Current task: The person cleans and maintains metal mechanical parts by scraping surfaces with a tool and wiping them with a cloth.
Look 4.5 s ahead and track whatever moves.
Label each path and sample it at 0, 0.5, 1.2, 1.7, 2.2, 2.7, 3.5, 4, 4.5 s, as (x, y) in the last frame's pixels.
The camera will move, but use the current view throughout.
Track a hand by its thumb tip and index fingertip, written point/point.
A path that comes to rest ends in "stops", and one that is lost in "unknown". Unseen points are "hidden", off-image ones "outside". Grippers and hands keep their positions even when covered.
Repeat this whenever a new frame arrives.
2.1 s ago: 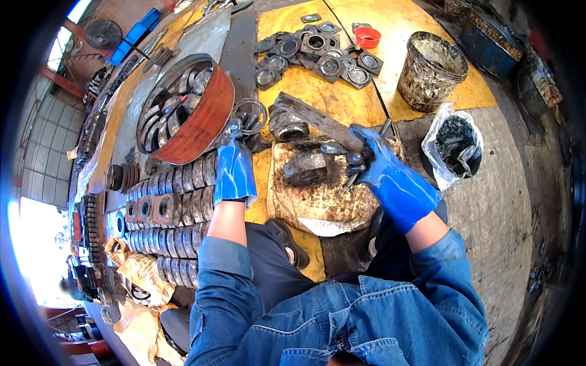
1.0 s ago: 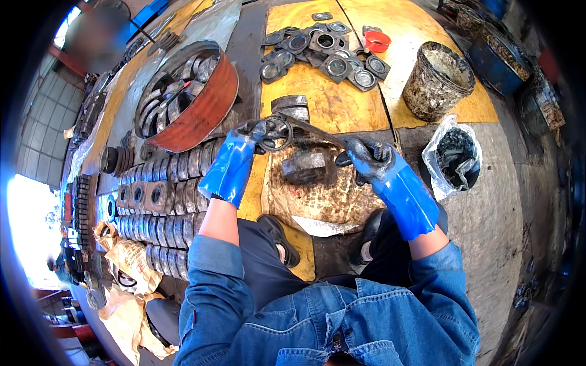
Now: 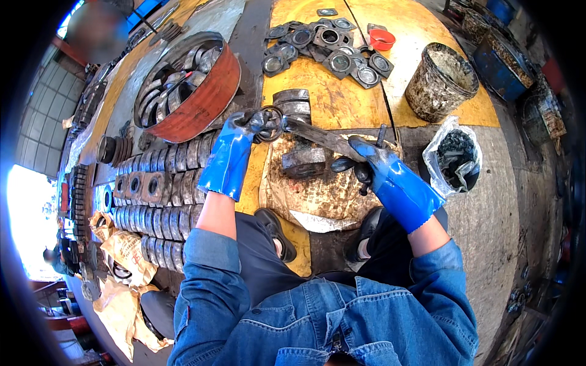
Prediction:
flat metal scraper blade: (322, 138) (316, 141) (318, 133) (332, 117) (452, 178) (441, 189) (328, 126) (440, 60) (390, 123)
metal bearing ring: (267, 124) (264, 113) (259, 101) (282, 116) (279, 131) (282, 132) (280, 112) (421, 44) hidden
narrow steel chisel: (377, 148) (366, 157) (369, 153) (394, 138) hidden hidden (378, 145) hidden hidden
left hand: (261, 118)/(256, 114) (263, 108)/(265, 105) (238, 117)/(241, 111) (272, 113)/(273, 106) (280, 133)/(283, 126) (279, 132)/(280, 124) (282, 112)/(286, 100) (292, 129)/(291, 126) (277, 131)/(272, 127)
right hand: (354, 138)/(346, 145) (345, 141)/(340, 147) (352, 138)/(347, 144) (376, 121)/(360, 129) (444, 177)/(442, 186) (440, 197)/(442, 196) (361, 128)/(353, 139) (463, 65)/(457, 66) (411, 123)/(406, 130)

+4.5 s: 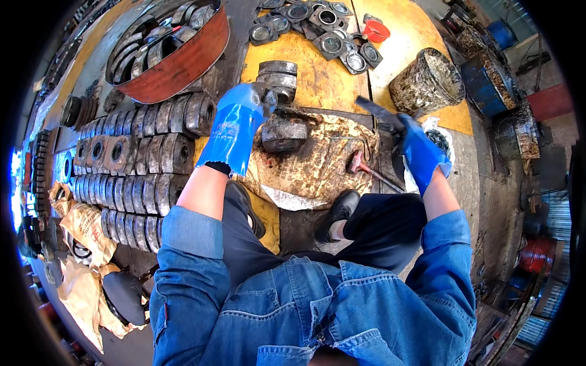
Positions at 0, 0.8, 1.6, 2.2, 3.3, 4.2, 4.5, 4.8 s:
flat metal scraper blade: (378, 112) hidden hidden hidden hidden (291, 113) stops
square metal bearing housing: (284, 135) (284, 135) (273, 137) stops
narrow steel chisel: hidden hidden (284, 113) (271, 130) (326, 98) (236, 121) (226, 129) (241, 123)
left hand: (270, 100)/(264, 95) (264, 112)/(263, 104) (274, 143)/(282, 149) (297, 138)/(293, 136) (276, 120)/(278, 119) (199, 132)/(202, 120) (202, 133)/(196, 126) (229, 126)/(228, 124)
right hand: (399, 115)/(393, 121) (343, 136)/(348, 138) (297, 120)/(297, 119) (286, 135)/(282, 133) (334, 115)/(333, 107) (359, 164)/(367, 159) (363, 154)/(367, 155) (358, 153)/(369, 152)

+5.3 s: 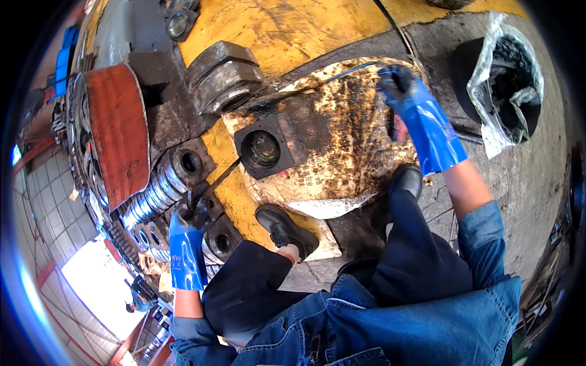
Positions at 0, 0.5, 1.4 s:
thin bent wire rod: (353, 70) (326, 114) (280, 132)
left hand: (205, 203)/(204, 195) (205, 199)/(203, 190) (209, 200)/(210, 183)
right hand: (384, 85)/(389, 81) (357, 129)/(357, 127) (318, 141)/(318, 143)

